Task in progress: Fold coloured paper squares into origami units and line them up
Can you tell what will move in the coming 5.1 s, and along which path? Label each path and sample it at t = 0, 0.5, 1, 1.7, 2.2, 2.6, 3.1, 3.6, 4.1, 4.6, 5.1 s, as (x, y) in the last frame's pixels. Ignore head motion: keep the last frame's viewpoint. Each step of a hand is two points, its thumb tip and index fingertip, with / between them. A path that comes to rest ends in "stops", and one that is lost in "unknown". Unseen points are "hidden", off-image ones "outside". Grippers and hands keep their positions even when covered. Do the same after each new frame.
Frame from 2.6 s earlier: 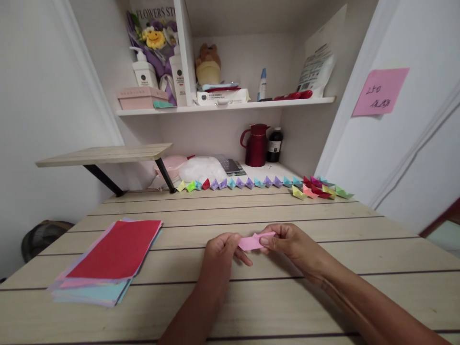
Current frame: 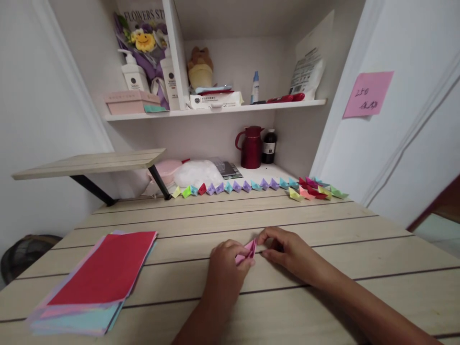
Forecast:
left hand: (251, 263)/(254, 259) (243, 261)/(251, 256) (243, 260)/(251, 254) (241, 259)/(248, 254) (244, 264)/(249, 256) (245, 260)/(249, 255) (243, 257)/(249, 254) (246, 256)/(249, 259) (245, 255)/(247, 257) (241, 260)/(239, 246) (239, 261)/(238, 239)
right hand: (267, 254)/(261, 248) (265, 250)/(255, 242) (262, 254)/(253, 248) (255, 250)/(246, 254) (254, 253)/(246, 257) (255, 253)/(252, 251) (252, 254)/(249, 252) (247, 254)/(250, 255) (246, 254)/(248, 258) (260, 251)/(254, 236) (258, 245)/(252, 230)

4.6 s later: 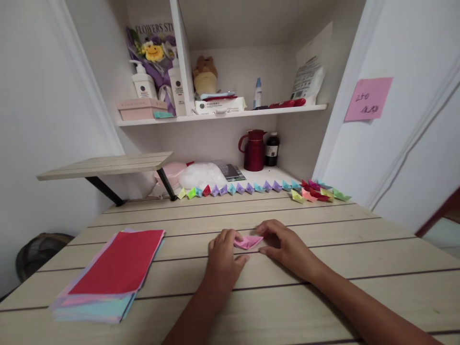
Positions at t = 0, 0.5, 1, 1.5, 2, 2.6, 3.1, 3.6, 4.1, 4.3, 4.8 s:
pink origami boat: (248, 242) (247, 243) (250, 247) (249, 242) (242, 248) (241, 252) (243, 247) (242, 248) (239, 242) (240, 244) (241, 246)
left hand: (244, 258)/(243, 245) (243, 259)/(242, 238) (244, 269)/(243, 240) (233, 260)/(234, 234) (228, 243)/(229, 232) (229, 245)/(235, 235) (227, 254)/(237, 232) (230, 256)/(240, 231) (227, 257)/(237, 240) (231, 254)/(232, 242) (237, 254)/(240, 242)
right hand: (263, 250)/(257, 236) (261, 244)/(255, 230) (262, 238)/(258, 227) (263, 250)/(258, 231) (257, 257)/(253, 258) (250, 262)/(250, 265) (256, 255)/(251, 259) (254, 257)/(250, 267) (259, 242)/(252, 234) (260, 243)/(254, 223) (256, 249)/(248, 232)

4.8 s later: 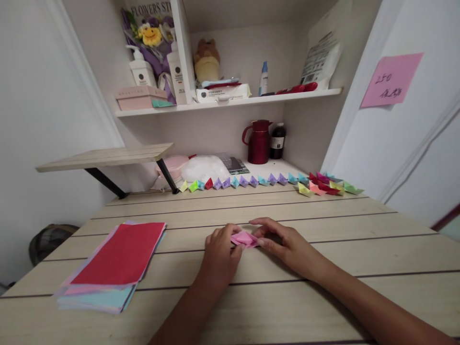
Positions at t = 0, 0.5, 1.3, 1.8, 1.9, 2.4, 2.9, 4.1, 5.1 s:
pink origami boat: (244, 240) (248, 257) (250, 257) (252, 254) (254, 256) (249, 246) (253, 247) (257, 245) (271, 201)
left hand: (240, 247)/(243, 235) (236, 240)/(240, 233) (239, 247)/(243, 243) (257, 252)/(259, 252) (254, 247)/(257, 251) (247, 257)/(255, 245) (253, 255)/(266, 257) (243, 256)/(251, 237) (233, 236)/(234, 227)
right hand: (259, 242)/(251, 226) (261, 246)/(252, 237) (257, 251)/(254, 257) (259, 249)/(262, 257) (259, 248)/(262, 257) (257, 243)/(259, 249) (259, 242)/(261, 251) (274, 246)/(268, 242) (282, 208)/(282, 212)

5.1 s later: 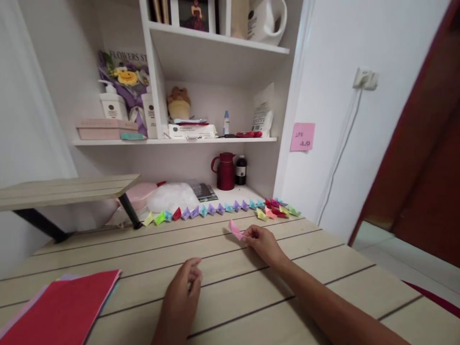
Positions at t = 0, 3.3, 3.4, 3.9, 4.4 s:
pink origami boat: (236, 231) (256, 209) (254, 210) (253, 215) (252, 215)
left hand: (199, 275)/(201, 264) (208, 283)/(214, 289) stops
right hand: (245, 237)/(246, 241) (261, 214)/(261, 216) (259, 216)/(259, 218) (257, 219)/(259, 222) (256, 219)/(258, 220)

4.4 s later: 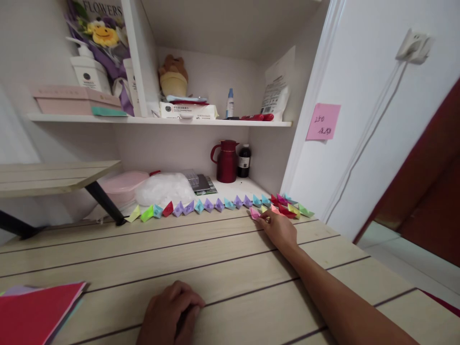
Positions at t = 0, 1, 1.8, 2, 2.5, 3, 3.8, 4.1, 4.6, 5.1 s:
red paper square: (34, 314) (34, 314) (34, 314) (34, 314) (28, 329) (32, 320) (221, 299) (224, 297) (222, 319) (218, 328)
left hand: (198, 306)/(204, 312) (193, 305)/(203, 303) outside/(30, 343) outside outside outside (199, 281)/(200, 269) (202, 283)/(204, 264) (212, 307)/(206, 265) (213, 299)/(209, 265)
right hand: (259, 219)/(261, 219) (223, 257)/(217, 248) (228, 287)/(220, 270) (228, 285)/(222, 269) (227, 290)/(221, 268) (228, 290)/(220, 272) (248, 268)/(225, 253) (237, 298)/(223, 281) (229, 331)/(218, 272) (234, 323)/(236, 324)

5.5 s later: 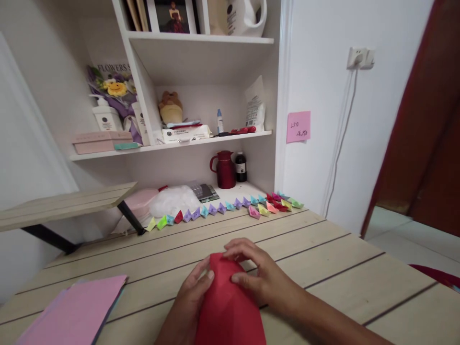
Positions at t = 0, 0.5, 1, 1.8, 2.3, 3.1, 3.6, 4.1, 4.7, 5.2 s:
red paper square: (229, 303) (219, 310) (226, 283) (231, 279) (230, 278) (229, 283) (229, 271) (221, 281) (227, 285) (227, 288)
left hand: (217, 270)/(213, 253) (218, 274)/(223, 259) (192, 256)/(206, 255) (213, 270)/(212, 277) (211, 267)/(212, 281) (220, 274)/(215, 268) (216, 270)/(214, 276) (197, 273)/(205, 264) (223, 299)/(239, 296) (226, 319)/(243, 315)
right hand: (234, 277)/(229, 262) (234, 288)/(224, 260) (237, 265)/(246, 266) (236, 260)/(243, 263) (237, 261)/(241, 264) (236, 259)/(243, 267) (240, 252)/(244, 259) (239, 293)/(239, 299) (243, 282)/(238, 282) (247, 284)/(249, 287)

